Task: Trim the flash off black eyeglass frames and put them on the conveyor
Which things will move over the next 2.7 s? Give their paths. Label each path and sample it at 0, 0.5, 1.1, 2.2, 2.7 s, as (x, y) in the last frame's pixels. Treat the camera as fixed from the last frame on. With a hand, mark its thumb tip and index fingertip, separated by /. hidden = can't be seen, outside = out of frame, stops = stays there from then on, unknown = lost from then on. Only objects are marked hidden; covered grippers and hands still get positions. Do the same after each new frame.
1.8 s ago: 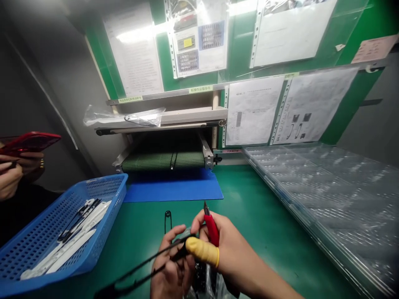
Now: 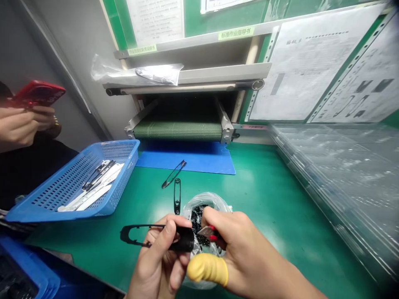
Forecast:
red utility knife: (215, 235) (215, 242) (215, 251) (227, 237) (215, 255)
long black plastic frame: (157, 237) (174, 246) (158, 250) (188, 204) (192, 239)
left hand: (172, 216)/(185, 221) (185, 231)/(196, 254) (177, 233)/(187, 239) (185, 186)/(189, 208) (195, 218)/(179, 260)
right hand: (186, 274)/(223, 245) (187, 272)/(220, 260) (190, 258)/(217, 262) (205, 239)/(220, 248) (215, 263)/(222, 271)

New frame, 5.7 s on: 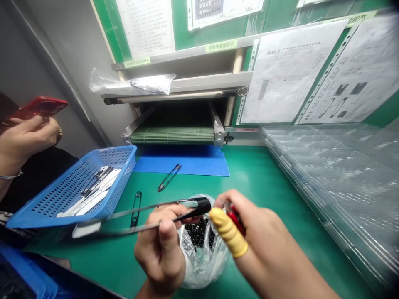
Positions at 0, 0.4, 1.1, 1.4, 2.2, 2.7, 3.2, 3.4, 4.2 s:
red utility knife: (234, 218) (239, 180) (236, 203) (225, 221) (203, 219) (207, 225) (201, 242) (208, 257) (205, 245)
long black plastic frame: (145, 218) (226, 166) (222, 181) (220, 191) stops
long black plastic frame: (169, 177) (173, 172) (184, 199) (139, 245) (140, 235) (142, 235) (113, 251) (98, 265) (167, 249)
left hand: (172, 227)/(183, 229) (180, 183)/(177, 179) (165, 201)/(169, 196) (155, 254)/(174, 208) (175, 214)/(186, 224) (176, 214)/(188, 227) (177, 227)/(186, 231) (175, 233)/(181, 235) (182, 230)/(187, 244)
right hand: (212, 219)/(217, 228) (235, 186)/(245, 193) (206, 185)/(208, 189) (190, 220)/(201, 216) (188, 237)/(209, 231) (186, 239)/(208, 234) (180, 253)/(204, 252) (180, 267)/(212, 278) (182, 270)/(216, 264)

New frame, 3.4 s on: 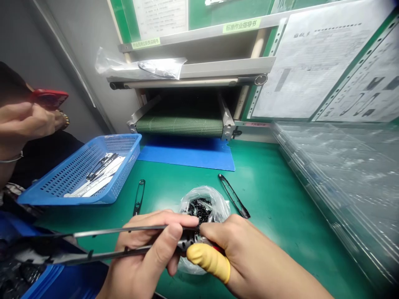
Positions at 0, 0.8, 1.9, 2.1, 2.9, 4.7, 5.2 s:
red utility knife: (215, 247) (213, 235) (237, 237) (225, 233) (221, 241) (209, 238) (206, 230)
long black plastic frame: (103, 245) (172, 235) (142, 224) (177, 188) (169, 188) (114, 241) (134, 245)
left hand: (183, 220)/(188, 223) (189, 218)/(192, 233) (173, 218)/(185, 212) (172, 183)/(174, 205) (174, 201)/(173, 200) (179, 239)/(152, 233) unknown
right hand: (187, 255)/(217, 267) (190, 257)/(224, 255) (191, 250)/(208, 245) (200, 226)/(197, 227) (179, 233)/(197, 234) (207, 251)/(216, 263) unknown

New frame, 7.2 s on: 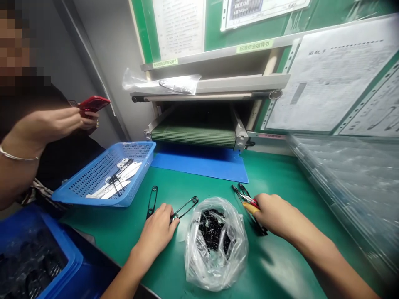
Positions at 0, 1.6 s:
red utility knife: (252, 203) (265, 184)
long black plastic frame: (244, 204) (241, 191)
left hand: (176, 220)/(174, 221) (214, 126)/(210, 128)
right hand: (247, 204)/(255, 216) (262, 185)/(253, 180)

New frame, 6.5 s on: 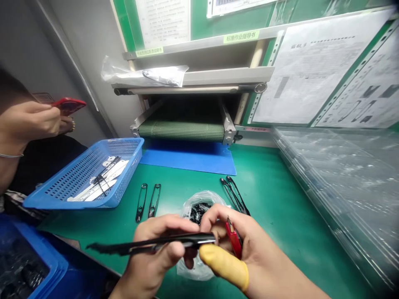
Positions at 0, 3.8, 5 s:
red utility knife: (234, 238) (275, 226) (287, 254)
long black plastic frame: (153, 244) (216, 202) (216, 202)
left hand: (179, 238)/(191, 225) (185, 213)/(188, 225) (192, 188)/(193, 211)
right hand: (199, 246)/(212, 246) (252, 221)/(243, 208) (189, 248)/(188, 265)

